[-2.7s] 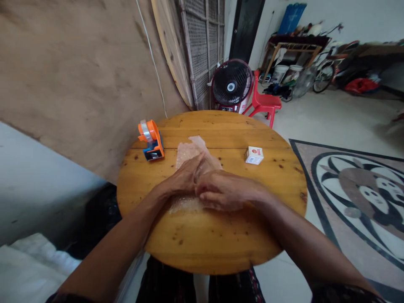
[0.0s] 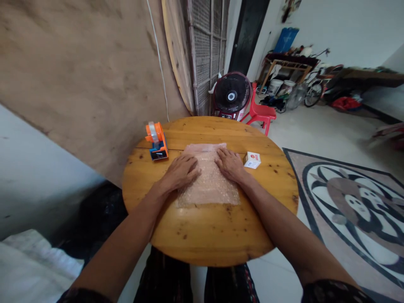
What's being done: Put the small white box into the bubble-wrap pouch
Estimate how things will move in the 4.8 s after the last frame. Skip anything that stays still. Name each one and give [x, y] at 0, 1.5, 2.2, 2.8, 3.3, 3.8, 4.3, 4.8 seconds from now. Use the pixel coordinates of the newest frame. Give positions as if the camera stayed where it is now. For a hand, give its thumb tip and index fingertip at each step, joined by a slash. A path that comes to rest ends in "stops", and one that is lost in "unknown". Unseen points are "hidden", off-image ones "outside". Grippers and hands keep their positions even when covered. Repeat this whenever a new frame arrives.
small white box with red logo: [252, 160] [252, 160] [252, 160] [252, 160] [252, 160] [252, 160] [252, 160] [243, 145]
left hand: [199, 170]/[198, 166] [209, 183]/[209, 166] [208, 181]/[203, 161] [212, 197]/[214, 172] [213, 198]/[215, 171] [212, 197]/[213, 171] [211, 197]/[213, 170] [211, 197]/[212, 161]
right hand: [216, 159]/[217, 151] [213, 164]/[213, 157] [215, 164]/[216, 157] [217, 161]/[218, 152] [218, 159]/[215, 153] [222, 172]/[219, 165] [246, 160]/[247, 147] [239, 152]/[239, 142]

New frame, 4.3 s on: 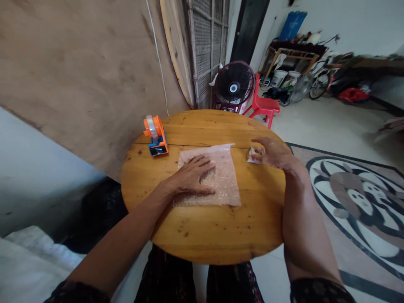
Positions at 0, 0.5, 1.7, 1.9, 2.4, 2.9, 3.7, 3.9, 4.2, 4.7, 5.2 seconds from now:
small white box with red logo: [256, 155] [248, 138] [207, 167] [208, 166] [207, 166] [208, 166] [207, 167] [207, 166] [208, 167] [208, 166] [208, 170]
pink bubble-wrap pouch: [209, 176] [209, 175] [208, 174] [208, 174] [208, 174] [209, 176] [207, 177] [205, 173] [206, 176] [202, 163] [205, 163]
left hand: [213, 194]/[215, 166] [214, 194]/[214, 157] [195, 169]/[200, 141] [195, 169]/[200, 142] [197, 171]/[205, 145] [206, 175]/[211, 150] [204, 174]/[210, 159] [206, 174]/[212, 161] [204, 173]/[210, 163] [203, 161]/[212, 160] [201, 156]/[215, 164]
right hand: [250, 155]/[251, 141] [244, 146]/[243, 136] [210, 174]/[204, 159] [212, 174]/[205, 161] [213, 175]/[205, 161] [213, 174]/[205, 163] [218, 181]/[217, 170] [216, 198]/[215, 184] [219, 204]/[219, 203] [217, 171]/[215, 175] [215, 164]/[215, 167]

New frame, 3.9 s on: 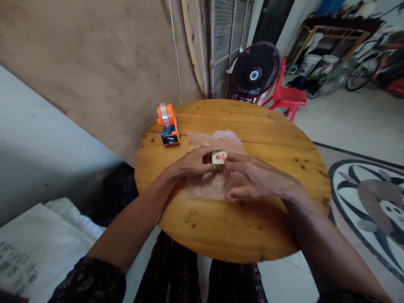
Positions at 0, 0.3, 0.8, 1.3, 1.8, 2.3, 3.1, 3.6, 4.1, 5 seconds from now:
pink bubble-wrap pouch: [216, 167] [217, 170] [215, 157] [217, 157] [220, 156] [222, 161] stops
left hand: [217, 169]/[225, 155] [215, 168]/[222, 157] [216, 154]/[225, 154] [213, 149]/[228, 158] [216, 160]/[214, 155] [216, 161]/[211, 163] stops
right hand: [227, 195]/[226, 180] [229, 202]/[229, 200] [230, 167]/[228, 170] [228, 159]/[227, 162] [227, 160]/[229, 163] [230, 156]/[234, 161] [228, 158]/[233, 161] [230, 154]/[227, 156] [228, 155]/[223, 135] [227, 157]/[223, 150]

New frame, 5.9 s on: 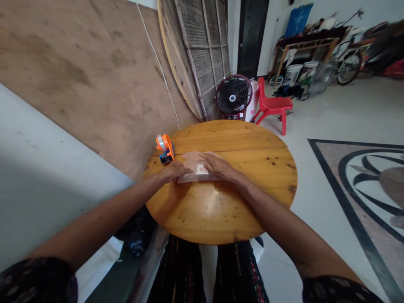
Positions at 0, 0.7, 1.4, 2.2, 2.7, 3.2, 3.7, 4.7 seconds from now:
pink bubble-wrap pouch: [201, 167] [203, 167] [206, 165] [209, 165] [209, 163] [211, 166] [213, 166] [208, 165]
left hand: [193, 171]/[185, 171] [195, 170]/[193, 169] [199, 167]/[200, 168] stops
right hand: [205, 165]/[198, 154] [205, 165]/[198, 159] [205, 165]/[198, 157] [214, 158]/[208, 155] [215, 159]/[208, 157] [214, 156]/[209, 156] [216, 154]/[210, 148] [215, 169]/[221, 166]

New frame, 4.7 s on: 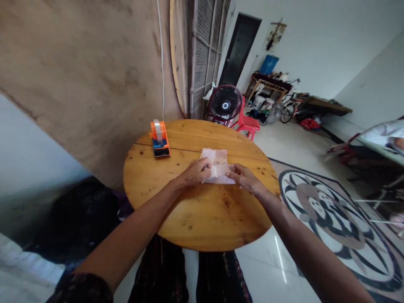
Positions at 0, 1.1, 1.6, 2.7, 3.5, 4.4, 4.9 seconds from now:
pink bubble-wrap pouch: [217, 167] [216, 168] [217, 167] [211, 166] stops
right hand: [226, 173]/[226, 170] [219, 170]/[227, 175] [221, 173]/[227, 172] [209, 166]/[211, 159] [210, 176]/[207, 159] [224, 158]/[225, 157] [207, 154]/[203, 143]

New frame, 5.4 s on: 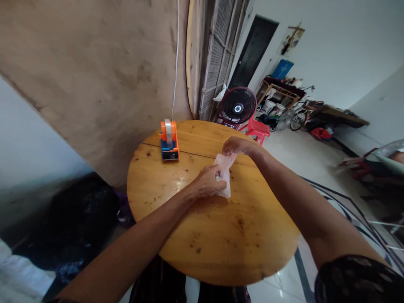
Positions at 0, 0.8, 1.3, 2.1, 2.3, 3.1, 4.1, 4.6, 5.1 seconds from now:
left hand: [224, 183]/[221, 178] [223, 183]/[221, 179] [223, 182]/[221, 179] [223, 182]/[221, 179] [224, 182]/[220, 179] [223, 181]/[222, 179] [225, 183]/[222, 172] [225, 184]/[229, 174] [225, 185]/[229, 175]

